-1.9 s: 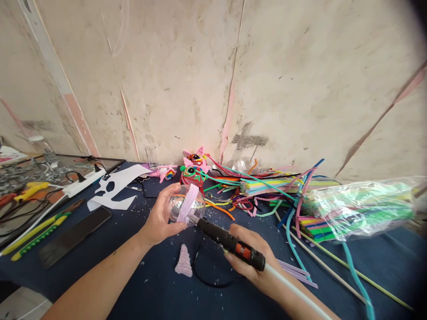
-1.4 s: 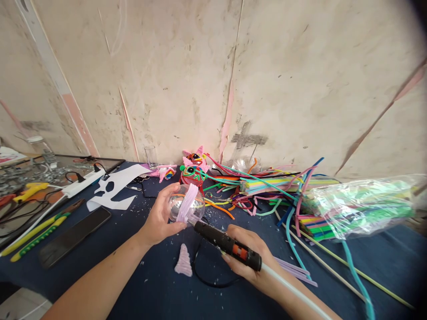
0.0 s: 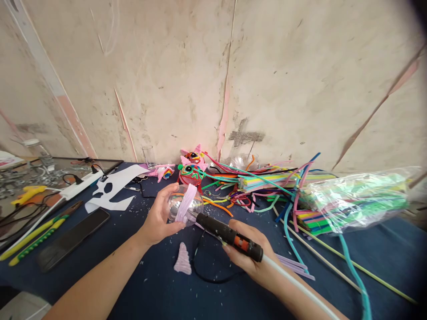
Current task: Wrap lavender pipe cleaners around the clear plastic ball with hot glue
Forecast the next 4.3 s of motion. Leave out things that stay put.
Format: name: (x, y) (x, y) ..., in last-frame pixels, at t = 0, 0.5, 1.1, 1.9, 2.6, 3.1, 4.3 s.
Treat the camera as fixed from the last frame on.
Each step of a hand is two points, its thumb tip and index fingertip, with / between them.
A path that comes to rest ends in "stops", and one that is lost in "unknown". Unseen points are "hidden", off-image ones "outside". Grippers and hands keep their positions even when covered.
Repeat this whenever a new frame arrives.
clear plastic ball with lavender band: (185, 204) (183, 204) (174, 199) (178, 202) (181, 204) stops
black hot glue gun: (228, 236) (246, 229) (255, 224) (260, 238) stops
left hand: (184, 224)/(176, 188) (183, 219)/(175, 186) (175, 208)/(167, 182) (182, 216)/(169, 189) (185, 219)/(173, 191) stops
right hand: (224, 241)/(234, 249) (234, 231)/(239, 238) (265, 233)/(261, 230) (184, 215)/(193, 196) (187, 217)/(195, 198) stops

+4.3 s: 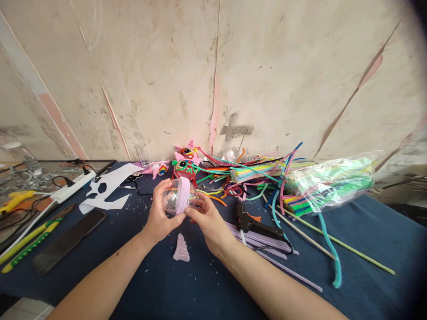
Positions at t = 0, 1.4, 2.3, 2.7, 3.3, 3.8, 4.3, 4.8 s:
clear plastic ball with lavender band: (179, 197) (179, 198) (163, 186) (157, 185) (159, 185) (164, 191) (177, 215) (181, 213)
lavender pipe cleaner: hidden hidden hidden hidden (221, 157) (218, 200) (212, 156) (250, 170)
lavender pipe cleaner: hidden hidden hidden hidden (200, 164) (186, 192) stops
left hand: (184, 212)/(171, 186) (184, 210)/(171, 184) (165, 192)/(150, 175) (160, 189)/(146, 174) (158, 189)/(149, 171) (156, 191)/(160, 174) (164, 213)/(182, 191) (175, 218)/(183, 192)
right hand: (185, 207)/(193, 193) (186, 207)/(192, 195) (218, 213)/(213, 213) (201, 218)/(202, 220) (219, 149)/(223, 156) (210, 176)/(213, 176) (215, 140)/(220, 146) (183, 179)/(187, 188)

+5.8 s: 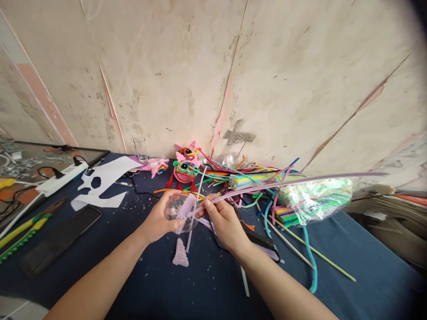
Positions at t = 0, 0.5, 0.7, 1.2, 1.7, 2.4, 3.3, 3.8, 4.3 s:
lavender pipe cleaner: (270, 185) (261, 174) (256, 176) (265, 184) (265, 185) (214, 182) (208, 185) stops
left hand: (183, 221)/(182, 194) (183, 221)/(182, 194) (183, 222)/(182, 195) (184, 222)/(182, 194) (186, 220)/(183, 196) (187, 221)/(182, 194) (184, 217)/(182, 195) (167, 192)/(169, 199) (156, 192)/(156, 207)
right hand: (204, 199)/(202, 208) (198, 202)/(198, 209) (194, 208)/(196, 210) (192, 211)/(194, 214) (191, 211)/(195, 217) (191, 212)/(196, 219) (191, 211)/(197, 217) stops

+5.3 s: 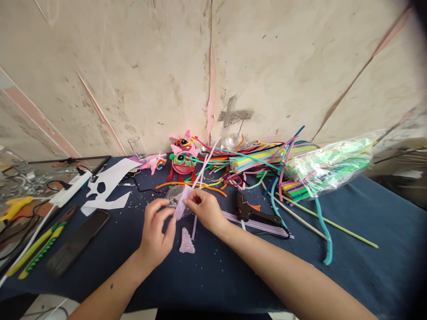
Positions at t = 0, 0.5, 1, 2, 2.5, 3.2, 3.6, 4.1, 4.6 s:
lavender pipe cleaner: (204, 166) (204, 168) (205, 167) (197, 173) (198, 173) (198, 174) (199, 174) (199, 175) (196, 178)
left hand: (172, 215)/(175, 209) (177, 207)/(175, 194) (177, 205)/(174, 193) (174, 204)/(169, 194) (174, 205)/(169, 194) (165, 194)/(172, 194) (170, 197)/(174, 194) stops
right hand: (185, 201)/(190, 206) (185, 201)/(190, 206) (190, 196)/(192, 199) (190, 203)/(178, 197) (188, 204)/(179, 199) (184, 206)/(182, 202) (185, 205)/(186, 203) stops

